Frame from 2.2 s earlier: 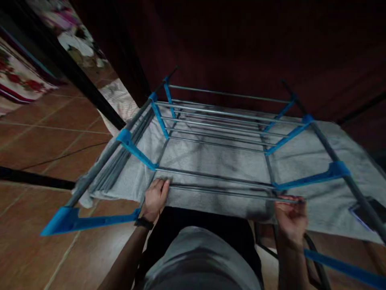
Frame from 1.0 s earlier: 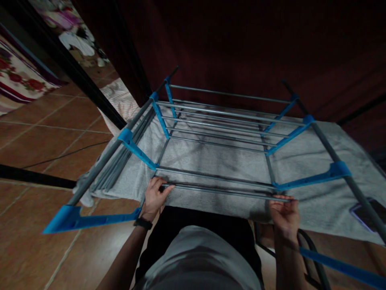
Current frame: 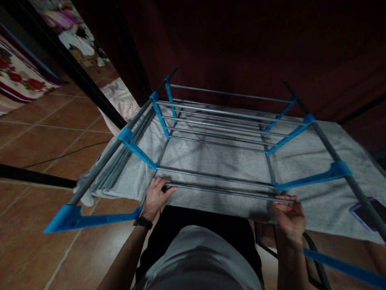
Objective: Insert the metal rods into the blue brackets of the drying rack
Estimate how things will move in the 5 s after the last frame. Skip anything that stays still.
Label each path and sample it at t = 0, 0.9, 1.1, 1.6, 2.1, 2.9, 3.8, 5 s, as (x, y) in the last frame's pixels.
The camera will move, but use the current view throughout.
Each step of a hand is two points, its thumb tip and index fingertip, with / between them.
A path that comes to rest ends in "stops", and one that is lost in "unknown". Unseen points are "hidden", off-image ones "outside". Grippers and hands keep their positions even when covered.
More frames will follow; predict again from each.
gray metal rods: (223, 191) (222, 190) (222, 190) (222, 190) (222, 191) (212, 188) (206, 189) (215, 189)
left hand: (176, 187)/(170, 184) (175, 188)/(170, 184) (175, 187)/(170, 183) (174, 187)/(171, 185) (174, 187)/(171, 185) (169, 181)/(170, 181) (190, 190)/(193, 187) (186, 191)/(191, 186)
right hand: (295, 201)/(298, 201) (300, 199)/(299, 202) (300, 198)/(299, 202) (298, 198)/(297, 203) (282, 193)/(284, 195) (261, 192)/(261, 192) (250, 192)/(250, 191) (249, 193)/(252, 195)

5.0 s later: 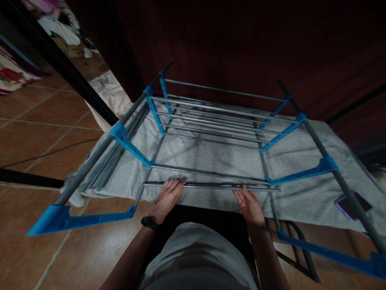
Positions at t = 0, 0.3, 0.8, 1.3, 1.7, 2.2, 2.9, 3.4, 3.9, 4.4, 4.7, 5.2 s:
left hand: (182, 188)/(187, 183) (182, 188)/(185, 184) (180, 187)/(183, 184) (179, 186)/(181, 182) (179, 186)/(183, 181) (181, 186)/(185, 182) (186, 189)/(192, 185) (189, 190)/(194, 186) (190, 191)/(196, 186) (193, 191)/(197, 188) (192, 191)/(197, 188) (189, 190)/(194, 187)
right hand: (244, 189)/(246, 191) (246, 188)/(248, 192) (247, 188)/(248, 192) (250, 186)/(250, 189) (251, 187)/(251, 188) (247, 187)/(248, 189) (238, 190)/(239, 189) (234, 191)/(235, 188) (233, 191)/(234, 189) (234, 191)/(234, 188) (234, 190)/(235, 188) (238, 190)/(239, 188)

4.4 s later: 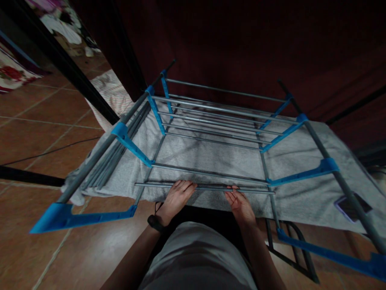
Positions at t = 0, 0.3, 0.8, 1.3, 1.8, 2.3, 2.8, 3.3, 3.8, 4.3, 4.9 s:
left hand: (193, 191)/(197, 187) (192, 191)/(197, 187) (190, 190)/(195, 186) (189, 188)/(193, 184) (189, 188)/(194, 184) (190, 188)/(194, 185) (190, 188)/(193, 184) (191, 190)/(194, 185) (187, 189)/(193, 185) (187, 188)/(191, 185) (185, 186)/(189, 181)
right hand: (234, 191)/(235, 189) (234, 190)/(235, 188) (238, 190)/(239, 188) (241, 189)/(241, 188) (241, 188)/(242, 193) (241, 188)/(241, 191) (238, 190)/(240, 189) (239, 189)/(240, 193) (239, 190)/(240, 192) (239, 190)/(241, 189) (240, 188)/(241, 185)

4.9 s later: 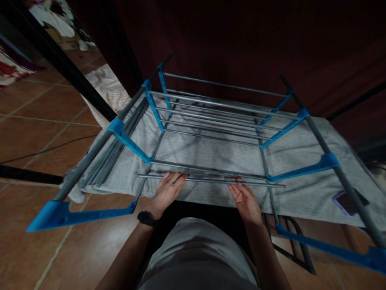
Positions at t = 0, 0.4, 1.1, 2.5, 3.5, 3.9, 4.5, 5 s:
right hand: (239, 184)/(240, 182) (241, 183)/(243, 185) (240, 181)/(241, 180) (245, 174)/(245, 175) (240, 184)/(243, 186) (237, 186)/(240, 186) (236, 186)/(237, 185) (237, 184)/(239, 188)

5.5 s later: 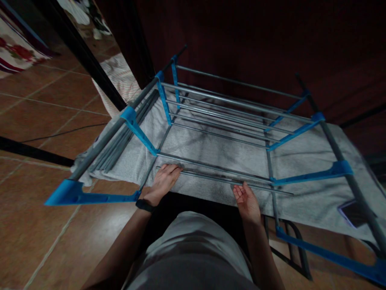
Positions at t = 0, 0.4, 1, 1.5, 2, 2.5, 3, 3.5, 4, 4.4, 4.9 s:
gray metal rods: (221, 179) (221, 179) (219, 176) (221, 176) (217, 175) (208, 170) (204, 168) (203, 168) (203, 168) (203, 170) (204, 172)
left hand: (178, 174)/(183, 171) (172, 171)/(176, 168) (166, 166)/(169, 162) (166, 161)/(163, 154) (161, 159)/(157, 150) (154, 158)/(148, 151) (152, 159)/(145, 151) (151, 159)/(145, 153) (152, 159)/(145, 153) (152, 159)/(146, 155) (150, 159)/(147, 156)
right hand: (244, 183)/(244, 188) (246, 183)/(245, 187) (242, 184)/(245, 184) (246, 184)/(247, 187) (247, 184)/(248, 187) (242, 180)/(244, 181) (239, 177)/(241, 179) (240, 175)/(241, 178) (238, 176)/(238, 177) (240, 179)/(240, 178) (242, 181)/(242, 182)

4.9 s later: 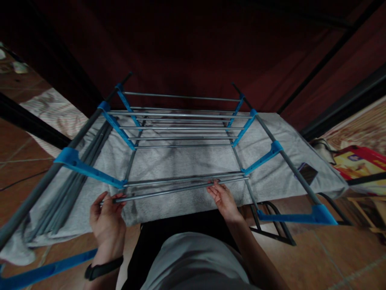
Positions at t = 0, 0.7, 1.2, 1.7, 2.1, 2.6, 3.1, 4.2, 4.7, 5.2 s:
left hand: (113, 196)/(108, 194) (112, 197)/(110, 196) (108, 200)/(109, 197) (108, 200)/(109, 197) (109, 201)/(108, 201) (108, 201)/(107, 206) (106, 204)/(108, 203) (112, 202)/(113, 200) (114, 202)/(114, 199) (110, 202)/(112, 199)

